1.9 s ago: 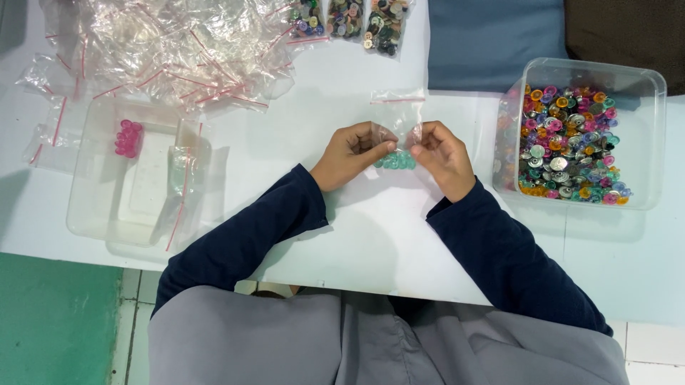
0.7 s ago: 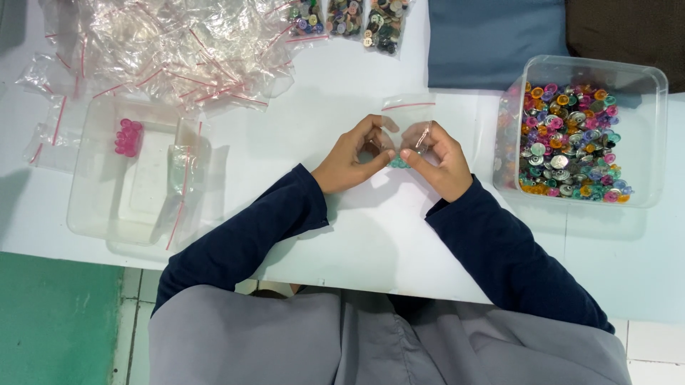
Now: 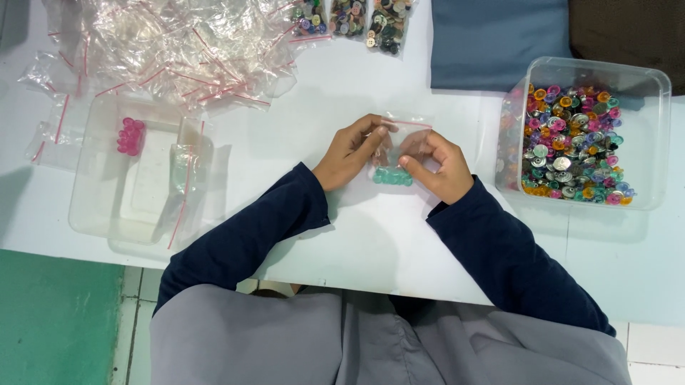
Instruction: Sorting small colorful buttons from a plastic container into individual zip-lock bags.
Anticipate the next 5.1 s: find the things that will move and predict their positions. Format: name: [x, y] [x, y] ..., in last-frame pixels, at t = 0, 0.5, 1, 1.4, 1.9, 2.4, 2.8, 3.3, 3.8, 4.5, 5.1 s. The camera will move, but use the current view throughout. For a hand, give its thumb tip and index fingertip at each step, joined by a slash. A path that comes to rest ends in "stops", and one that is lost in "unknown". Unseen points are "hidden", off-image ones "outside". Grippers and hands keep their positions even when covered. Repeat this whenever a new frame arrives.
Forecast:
zip-lock bag of teal buttons: [398, 153] [393, 171] [393, 171] [393, 174] [393, 180] [388, 171] [389, 169] [392, 161] [355, 174] [76, 168] [114, 198]
left hand: [381, 131]/[396, 127] [394, 137]/[389, 159] [393, 136]/[388, 164] [390, 136]/[393, 159] [402, 149]/[400, 160] [393, 142]/[391, 149] [385, 135]/[387, 147] [379, 127]/[382, 143] [336, 189]/[331, 183] [27, 201]/[34, 208] [69, 231]/[67, 235]
right hand: [401, 160]/[403, 148] [413, 140]/[400, 163] [412, 139]/[399, 169] [413, 142]/[401, 163] [400, 152]/[399, 165] [415, 143]/[400, 158] [422, 138]/[403, 158] [399, 159]/[396, 153] [360, 191]/[360, 174] [100, 167]/[96, 157] [126, 179]/[125, 174]

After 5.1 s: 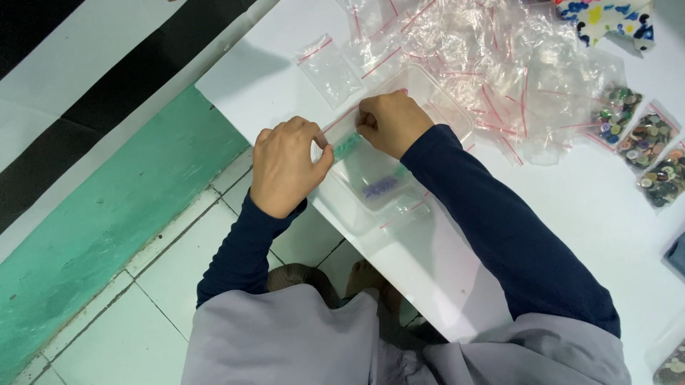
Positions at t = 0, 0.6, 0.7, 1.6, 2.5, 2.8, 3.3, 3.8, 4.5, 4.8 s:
zip-lock bag of teal buttons: [344, 137] [335, 137] [334, 137] [345, 137] [330, 129] stops
left hand: [325, 150]/[319, 152] [309, 144]/[309, 111] [307, 150]/[305, 108] [328, 149]/[329, 128] [475, 241]/[482, 230] [537, 280]/[551, 266] outside [681, 376]/outside outside outside
right hand: [363, 128]/[363, 123] [362, 118]/[352, 104] [358, 114]/[352, 105] [354, 112]/[355, 109] [506, 239]/[509, 229] [560, 284]/[564, 273] outside outside outside outside

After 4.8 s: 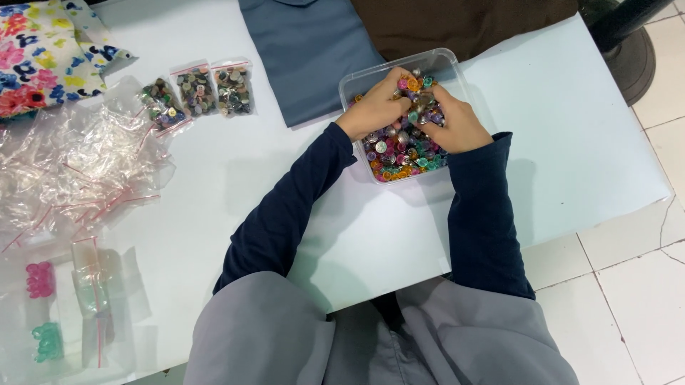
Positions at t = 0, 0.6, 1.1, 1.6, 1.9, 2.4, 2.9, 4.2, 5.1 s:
translucent purple button: hidden hidden hidden hidden hidden [408, 70] [412, 95] [289, 163] [296, 164]
left hand: [408, 101]/[417, 87] [404, 94]/[412, 75] [410, 93]/[418, 84] [415, 78]/[417, 90] [402, 71]/[414, 84] [410, 68]/[409, 102] [414, 87]/[418, 116] [292, 164]/[294, 159] [300, 168]/[292, 162]
right hand: [421, 121]/[421, 89] [414, 121]/[416, 102] [421, 120]/[413, 98] [423, 101]/[417, 87] [430, 87]/[421, 74] [433, 86]/[419, 82] [412, 106]/[415, 87] [307, 195]/[300, 187] [313, 161]/[305, 151]

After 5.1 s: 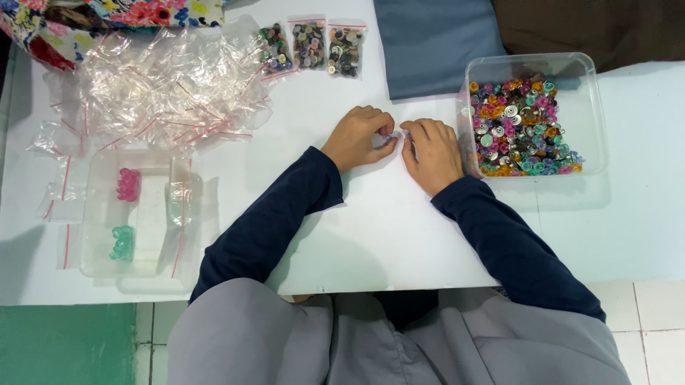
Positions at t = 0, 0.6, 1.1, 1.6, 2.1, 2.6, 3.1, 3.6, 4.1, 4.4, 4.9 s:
translucent purple button: [392, 136] [382, 140] [373, 141] stops
left hand: [394, 141]/[389, 133] [394, 139]/[383, 134] [401, 137]/[391, 120] [481, 141]/[495, 96] [473, 143]/[487, 108] [485, 121]/[498, 106] [499, 122]/[513, 104] [513, 110]/[524, 90] [512, 113]/[513, 102] [504, 115]/[511, 103] [516, 114]/[523, 103]
right hand: [407, 138]/[402, 126] [407, 139]/[402, 127] [399, 166]/[391, 158] [506, 123]/[504, 98] [488, 140]/[484, 121] [508, 118]/[507, 106] [515, 109]/[513, 107] [532, 95]/[522, 91] [533, 106]/[516, 101] [524, 106]/[515, 100] [531, 107]/[516, 99]

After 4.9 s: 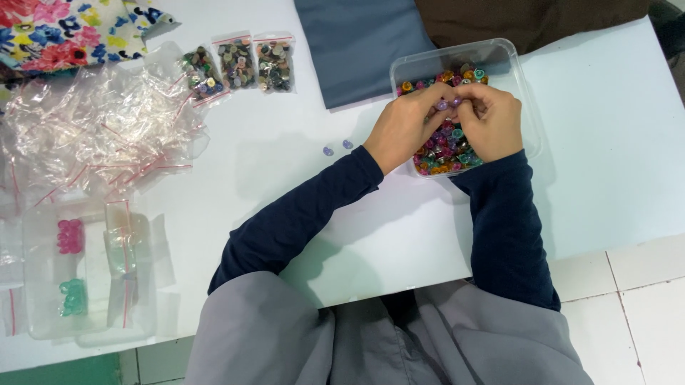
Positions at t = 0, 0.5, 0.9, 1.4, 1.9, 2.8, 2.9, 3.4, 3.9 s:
translucent purple button: [347, 144] [347, 144] [347, 144] [327, 148] [308, 151] [330, 151] [331, 150] [328, 147] [348, 145]
translucent purple button: [441, 105] [384, 107] [347, 126] [309, 146] [278, 162] [277, 162] [276, 162] [275, 163] hidden
translucent purple button: [456, 103] hidden hidden hidden hidden hidden hidden hidden [299, 155]
left hand: [448, 111]/[452, 100] [391, 115]/[396, 98] [302, 153]/[294, 147] [290, 162]/[278, 157] [282, 166]/[279, 158] [283, 166]/[278, 157] [281, 165]/[276, 157] [281, 164]/[272, 155] [301, 160]/[297, 150]
right hand: [466, 101]/[450, 95] [474, 89]/[477, 71] [330, 194]/[326, 189] [308, 165]/[303, 155] [302, 158]/[301, 146] [328, 156]/[329, 149] [328, 154]/[329, 149] [327, 151]/[323, 144] [348, 153]/[337, 135]

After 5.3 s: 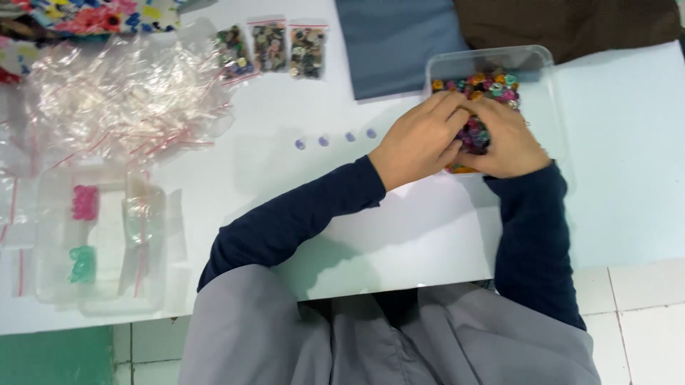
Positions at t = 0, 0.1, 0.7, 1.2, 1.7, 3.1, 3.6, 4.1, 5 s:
translucent purple button: hidden hidden hidden hidden hidden [520, 106] [504, 103] [487, 99] [356, 120]
left hand: [456, 140]/[464, 118] [451, 148]/[470, 112] [453, 123]/[454, 116] [475, 105]/[483, 85] [476, 108]/[490, 89] [486, 102]/[484, 109] [495, 101]/[487, 109] [493, 100]/[493, 95] [359, 121]/[370, 109]
right hand: [450, 155]/[459, 102] [450, 159]/[456, 107] [472, 140]/[463, 104] [496, 94]/[495, 87] [496, 90]/[485, 100] [551, 71]/[481, 87] [484, 107]/[482, 89] [464, 127]/[472, 128] [433, 145]/[435, 144]

